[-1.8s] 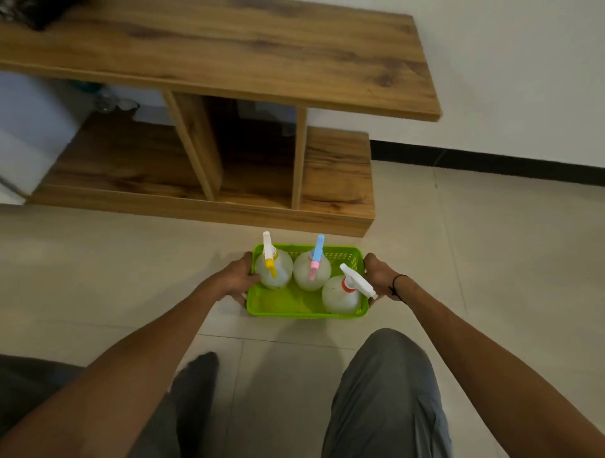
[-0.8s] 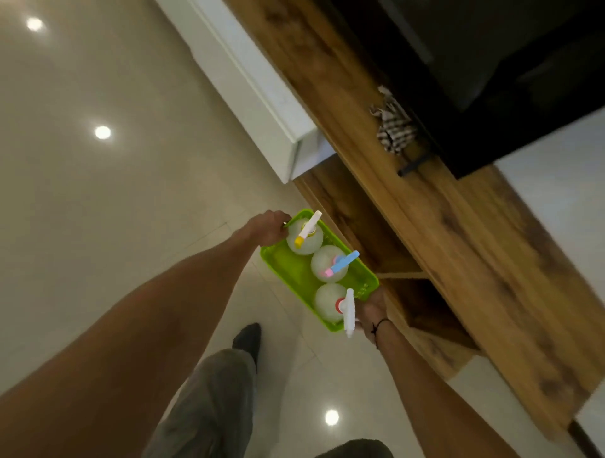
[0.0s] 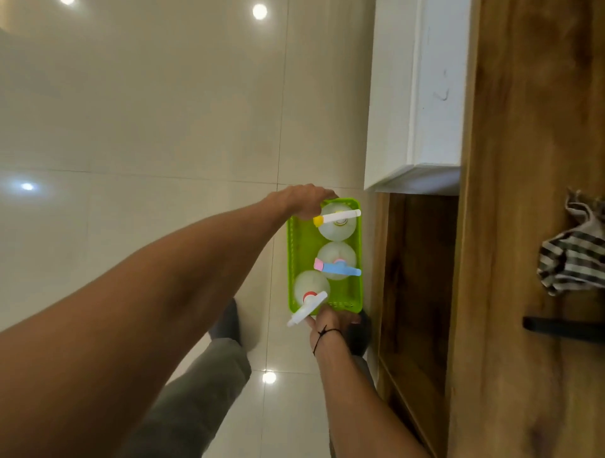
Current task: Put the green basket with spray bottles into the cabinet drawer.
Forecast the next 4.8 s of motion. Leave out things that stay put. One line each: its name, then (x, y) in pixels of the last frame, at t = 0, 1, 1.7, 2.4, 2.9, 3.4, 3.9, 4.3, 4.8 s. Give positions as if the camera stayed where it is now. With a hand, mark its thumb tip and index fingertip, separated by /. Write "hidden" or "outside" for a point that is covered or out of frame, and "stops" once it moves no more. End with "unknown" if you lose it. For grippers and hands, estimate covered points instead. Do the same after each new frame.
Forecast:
green basket with spray bottles: (325, 257) (313, 243) stops
white cabinet drawer: (392, 94) (392, 94) (392, 94) (392, 94) (382, 26) (354, 25) (332, 34) (328, 37) (318, 58)
left hand: (317, 213)/(334, 198) (275, 244)/(269, 231) (257, 239)/(257, 230) (313, 182)/(318, 180) (341, 142)/(333, 135) (265, 138)/(261, 135) (211, 136)/(213, 134) (186, 139)/(205, 158) (239, 191)/(256, 213)
right hand: (328, 304)/(338, 301) (353, 248)/(352, 231) (359, 236)/(364, 224) (389, 193)/(400, 169) (338, 182)/(333, 166) (264, 140)/(262, 160) (219, 146)/(216, 153) (211, 146)/(212, 150) (323, 194)/(322, 200)

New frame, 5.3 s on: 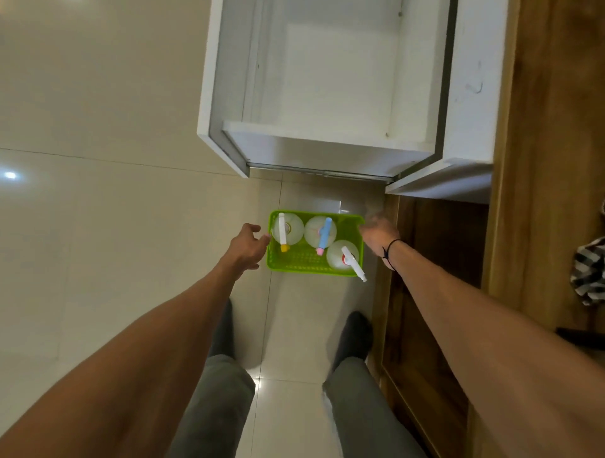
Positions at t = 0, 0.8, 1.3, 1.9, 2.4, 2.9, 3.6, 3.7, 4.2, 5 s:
green basket with spray bottles: (316, 243) (312, 249) (307, 264) (289, 169) (320, 17) outside outside outside outside outside
left hand: (269, 233)/(258, 229) (260, 255)/(258, 244) (226, 277)/(219, 261) (153, 150)/(164, 131) outside outside outside outside outside outside
right hand: (360, 225)/(366, 221) (357, 246)/(357, 227) (378, 250)/(384, 228) (393, 170)/(402, 153) (429, 39)/(427, 45) (390, 17)/(394, 24) (335, 69)/(341, 77) (335, 72)/(341, 80) (340, 81)/(342, 87) (364, 48)/(355, 64)

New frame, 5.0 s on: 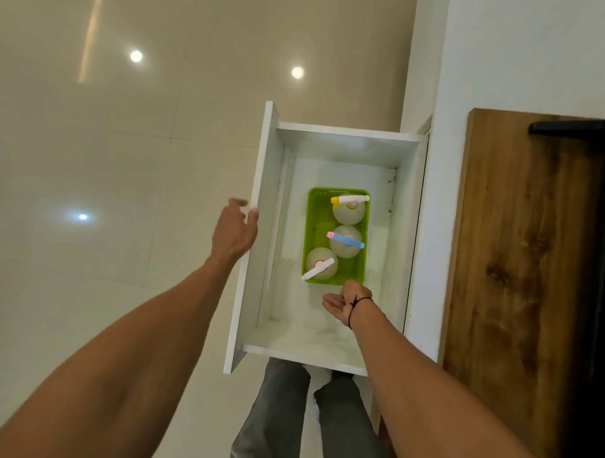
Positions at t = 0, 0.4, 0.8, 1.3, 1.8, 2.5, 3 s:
white cabinet drawer: (329, 242) (333, 244) (351, 248) (368, 253) (386, 257) (397, 259) (402, 260)
left hand: (254, 208)/(246, 206) (259, 246)/(262, 239) (293, 254)/(289, 254) (331, 249)/(325, 257) (371, 256)/(364, 264) (412, 267)/(401, 276) (409, 291)/(402, 301)
right hand: (346, 297)/(343, 291) (319, 294)/(319, 295) (300, 326)/(291, 303) (330, 336)/(316, 310) (369, 353)/(357, 321) (391, 360)/(394, 323) (383, 373)/(394, 342)

